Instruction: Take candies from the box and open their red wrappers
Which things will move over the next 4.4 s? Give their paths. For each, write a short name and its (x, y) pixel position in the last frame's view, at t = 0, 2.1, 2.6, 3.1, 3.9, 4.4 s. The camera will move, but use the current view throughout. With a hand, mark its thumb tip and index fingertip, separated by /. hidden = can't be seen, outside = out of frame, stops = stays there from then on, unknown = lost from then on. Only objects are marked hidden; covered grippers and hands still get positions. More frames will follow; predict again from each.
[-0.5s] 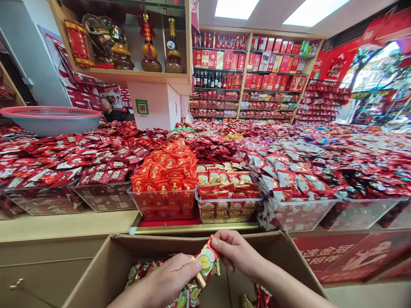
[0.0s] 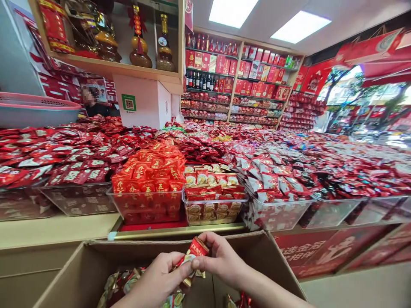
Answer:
red and gold wrapped candy: hidden hidden hidden (191, 281) (199, 266) (199, 270)

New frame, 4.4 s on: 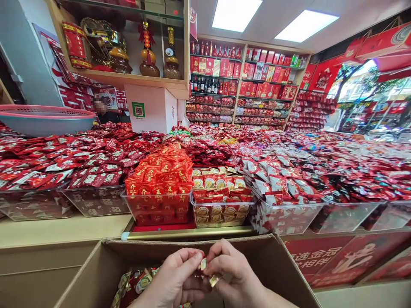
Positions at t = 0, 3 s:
left hand: (202, 249)/(204, 255) (208, 276)/(212, 272)
right hand: (213, 278)/(205, 275) (211, 255)/(214, 257)

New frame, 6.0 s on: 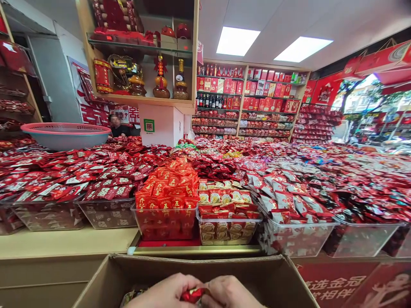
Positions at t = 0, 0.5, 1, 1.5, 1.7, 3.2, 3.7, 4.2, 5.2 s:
red and gold wrapped candy: (193, 295) (202, 267) (203, 275) (213, 195) (215, 179) hidden hidden hidden hidden
red and gold wrapped candy: hidden hidden hidden hidden hidden hidden (196, 283) (200, 254) (220, 173)
left hand: (202, 304)/(214, 295) (203, 269)/(202, 242) (202, 267)/(198, 238) (182, 239)/(185, 233) (182, 242)/(185, 236) (182, 251)/(188, 250) (189, 248)/(195, 252) (197, 246)/(204, 258) (186, 238)/(187, 249)
right hand: (204, 297)/(203, 303) (221, 269)/(211, 255) (207, 289)/(212, 282) unknown

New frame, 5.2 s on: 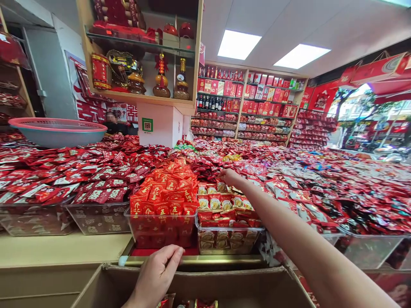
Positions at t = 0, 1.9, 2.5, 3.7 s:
red and gold wrapped candy: hidden hidden (192, 283) (196, 264)
left hand: (184, 250)/(184, 262) (180, 250)/(186, 261) (192, 266)/(194, 275) (201, 265)/(194, 235)

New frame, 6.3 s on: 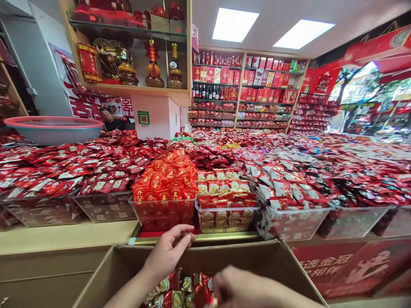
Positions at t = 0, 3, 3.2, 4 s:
red and gold wrapped candy: (207, 298) hidden (238, 173) (237, 176)
left hand: (190, 238)/(195, 233) (186, 234)/(189, 227) (187, 234)/(189, 229) (186, 236)/(187, 231)

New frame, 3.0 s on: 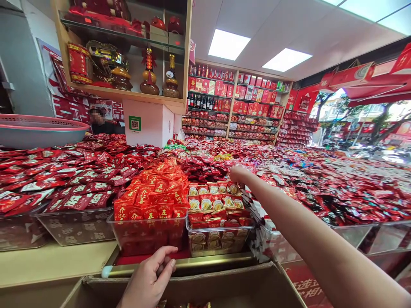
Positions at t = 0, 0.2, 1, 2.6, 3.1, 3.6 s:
left hand: (176, 260)/(179, 250) (176, 260)/(179, 252) (176, 261)/(177, 255) (176, 261)/(178, 258) stops

